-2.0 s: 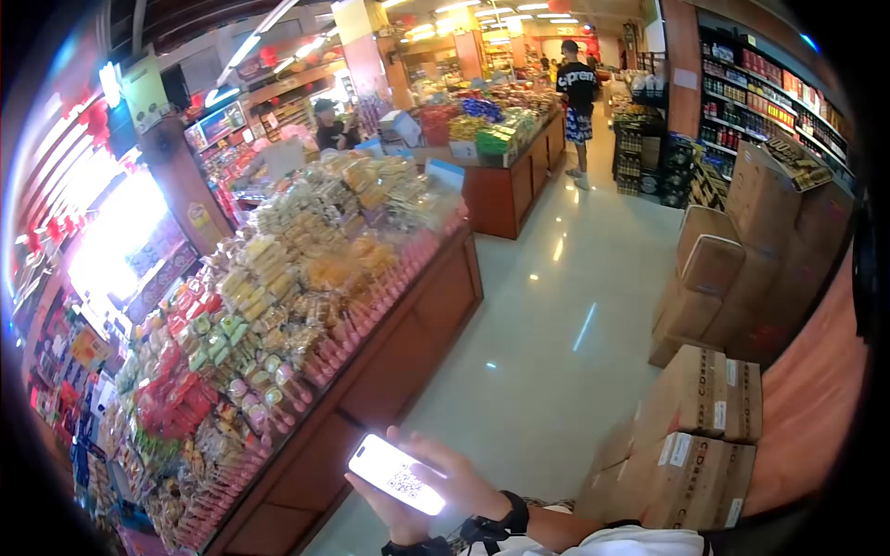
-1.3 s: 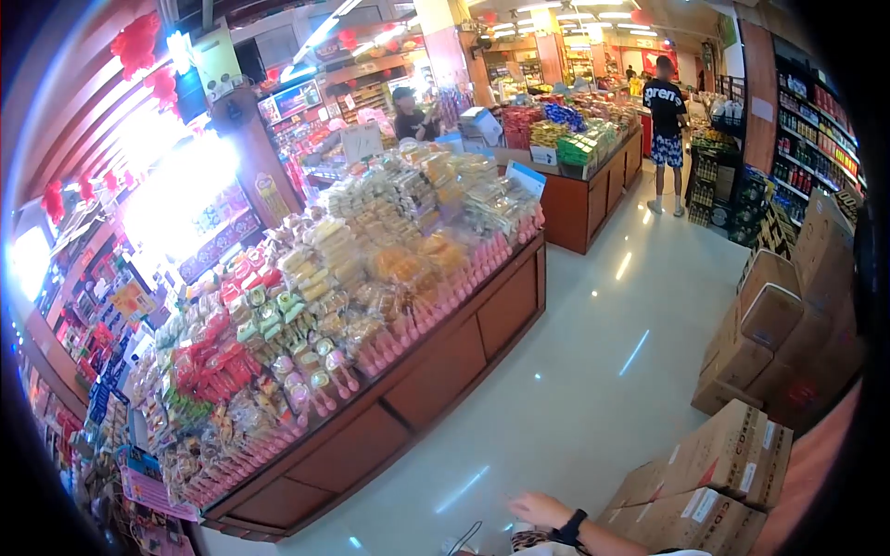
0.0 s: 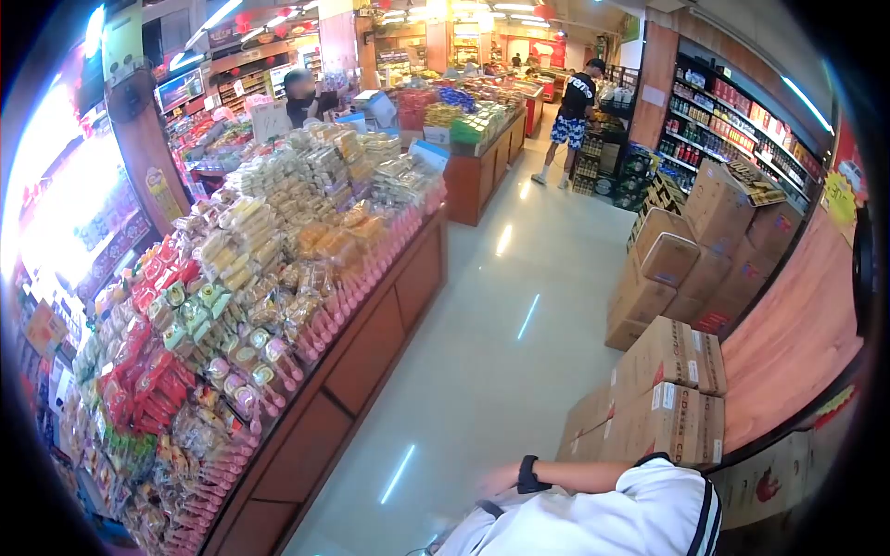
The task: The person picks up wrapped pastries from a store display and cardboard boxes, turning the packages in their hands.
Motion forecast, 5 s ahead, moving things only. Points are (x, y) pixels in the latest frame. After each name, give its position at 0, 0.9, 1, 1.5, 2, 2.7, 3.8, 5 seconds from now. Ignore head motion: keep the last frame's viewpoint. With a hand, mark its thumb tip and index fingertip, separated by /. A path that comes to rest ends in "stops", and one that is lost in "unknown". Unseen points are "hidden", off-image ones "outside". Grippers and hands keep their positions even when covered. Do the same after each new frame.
left hand: (431, 494)/(420, 483) outside (380, 545)/(373, 540) (280, 419)/(271, 415) (277, 385)/(264, 381) (220, 384)/(210, 379) (275, 363)/(257, 352) (257, 348)/(245, 342)
right hand: (478, 494)/(481, 494) (455, 482)/(453, 476) (438, 472)/(435, 464) (350, 396)/(343, 391) (295, 355)/(289, 350) (242, 369)/(240, 363) (279, 356)/(276, 338) (263, 342)/(262, 330)

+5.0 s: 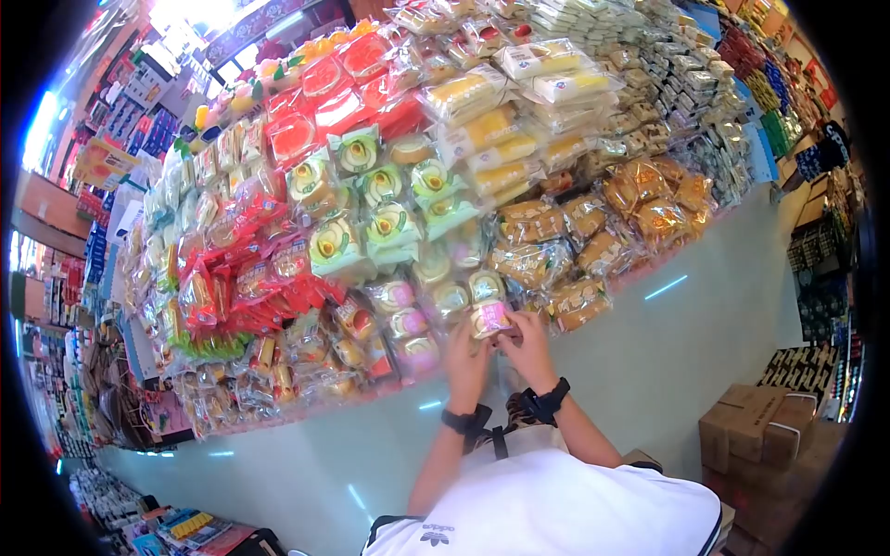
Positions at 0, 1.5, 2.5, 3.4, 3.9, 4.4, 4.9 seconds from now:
pink-wrapped swirl cake pastry: (489, 318) (398, 385) (445, 411) (565, 396) (617, 384) (642, 376) (626, 375)
left hand: (487, 342)/(471, 316) (384, 422)/(366, 401) (413, 448)/(405, 429) (540, 434)/(539, 414) (602, 422)/(603, 403) (622, 412)/(629, 391) (598, 404)/(607, 382)
right hand: (501, 337)/(507, 312) (410, 421)/(409, 396) (454, 450)/(461, 431) (583, 435)/(598, 415) (638, 419)/(651, 399) (655, 411)/(668, 392) (631, 412)/(649, 393)

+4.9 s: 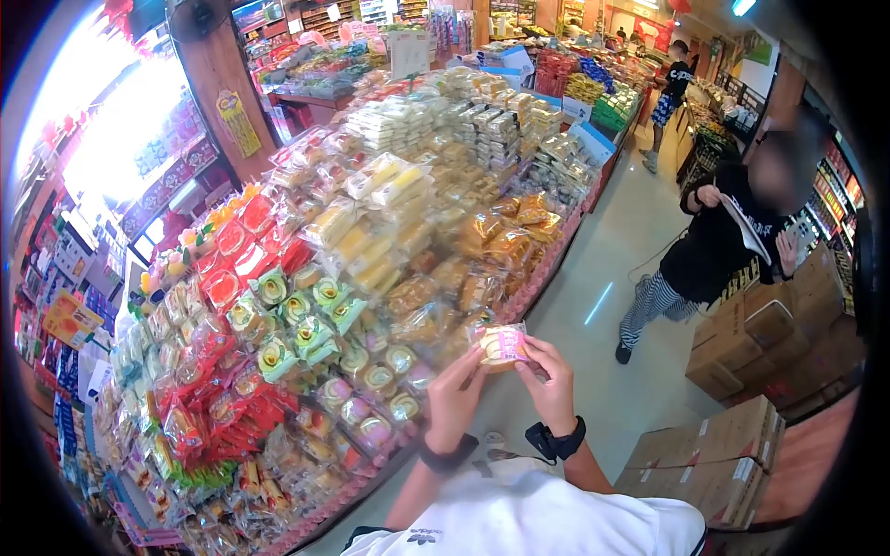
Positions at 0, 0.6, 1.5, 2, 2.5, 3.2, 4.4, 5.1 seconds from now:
pink-wrapped swirl cake pastry: (502, 345) (494, 353) (584, 346) (645, 352) (680, 369) (689, 387) (683, 446) (682, 539)
left hand: (484, 369)/(479, 350) (474, 374)/(470, 354) (563, 360)/(566, 340) (627, 364)/(632, 345) (662, 375)/(670, 357) (671, 384)/(679, 370) (667, 438)/(678, 428) (676, 527)/(688, 520)
right hand: (518, 364)/(522, 344) (507, 375)/(515, 354) (591, 367)/(602, 348) (648, 372)/(657, 356) (680, 389)/(691, 376) (682, 408)/(695, 399) (670, 464)/(683, 463) (666, 552)/(677, 553)

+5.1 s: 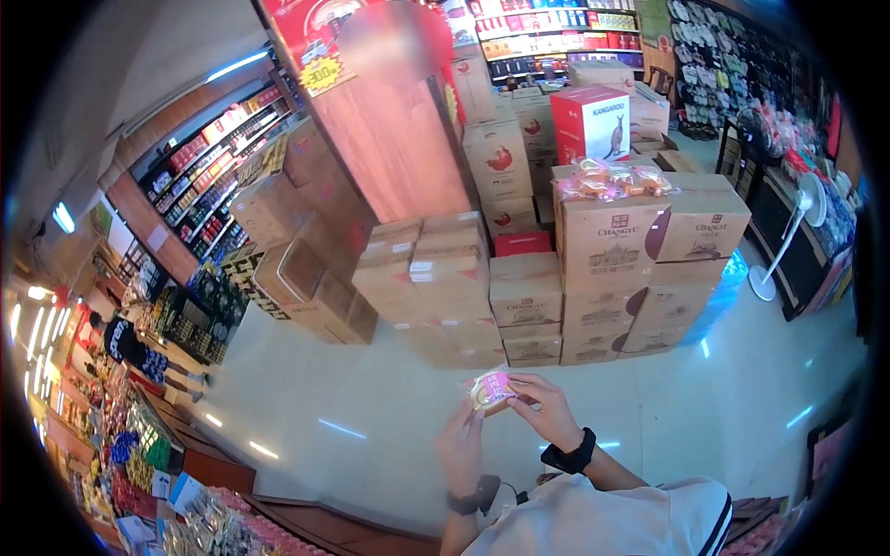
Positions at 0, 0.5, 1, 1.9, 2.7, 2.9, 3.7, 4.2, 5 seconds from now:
pink-wrapped swirl cake pastry: (491, 391) (565, 335) (611, 315) (590, 300) (547, 294) (545, 291) (568, 279) (628, 262) (668, 253)
left hand: (479, 414)/(467, 399) (552, 358)/(540, 344) (597, 337)/(589, 321) (573, 316)/(568, 302) (530, 309)/(528, 295) (527, 303)/(526, 288) (551, 291)/(550, 276) (613, 273)/(610, 264) (657, 265)/(652, 252)
right hand: (510, 403)/(508, 383) (579, 351)/(578, 333) (626, 331)/(627, 316) (602, 317)/(607, 302) (554, 311)/(563, 296) (553, 310)/(561, 295) (574, 299)/(583, 285) (636, 280)/(642, 268) (677, 268)/(681, 256)

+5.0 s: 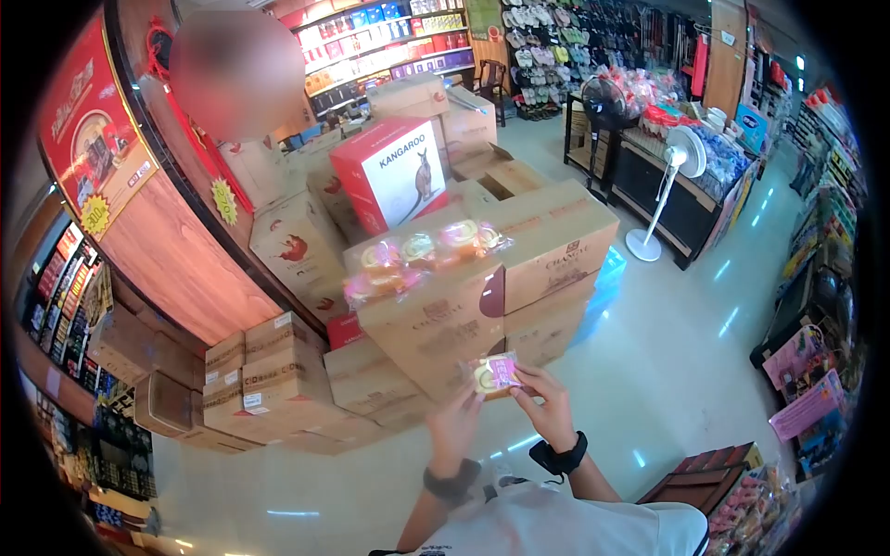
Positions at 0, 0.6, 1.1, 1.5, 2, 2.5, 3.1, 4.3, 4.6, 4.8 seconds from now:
pink-wrapped swirl cake pastry: (495, 374) (475, 338) (426, 313) (423, 290) (425, 244) stops
left hand: (481, 397)/(472, 380) (454, 358)/(447, 341) (402, 330)/(397, 316) (400, 307)/(392, 294) (409, 255)/(401, 243) (410, 246)/(405, 232) (416, 248)/(409, 235) (375, 301)/(368, 286) (359, 353)/(350, 341) (351, 385)/(339, 373)
right hand: (513, 391)/(516, 372) (488, 357)/(492, 337) (433, 331)/(437, 310) (432, 303)/(435, 284) (440, 251)/(439, 232) (438, 240)/(440, 226) (442, 244)/(443, 223) (426, 269)/(417, 257) (409, 307)/(397, 298) (399, 331)/(386, 326)

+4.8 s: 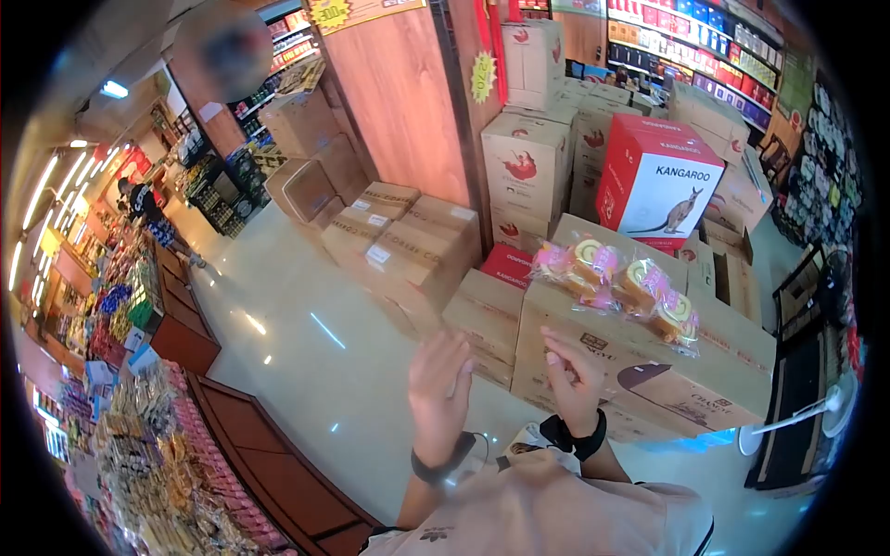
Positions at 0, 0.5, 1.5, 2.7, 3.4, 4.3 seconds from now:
left hand: (466, 362)/(467, 345) (382, 415)/(378, 401) (327, 411)/(316, 400) (254, 538)/(242, 531) outside outside
right hand: (552, 357)/(547, 342) (465, 389)/(453, 378) (371, 345)/(359, 341) (258, 487)/(248, 487) (231, 545)/(227, 549) outside

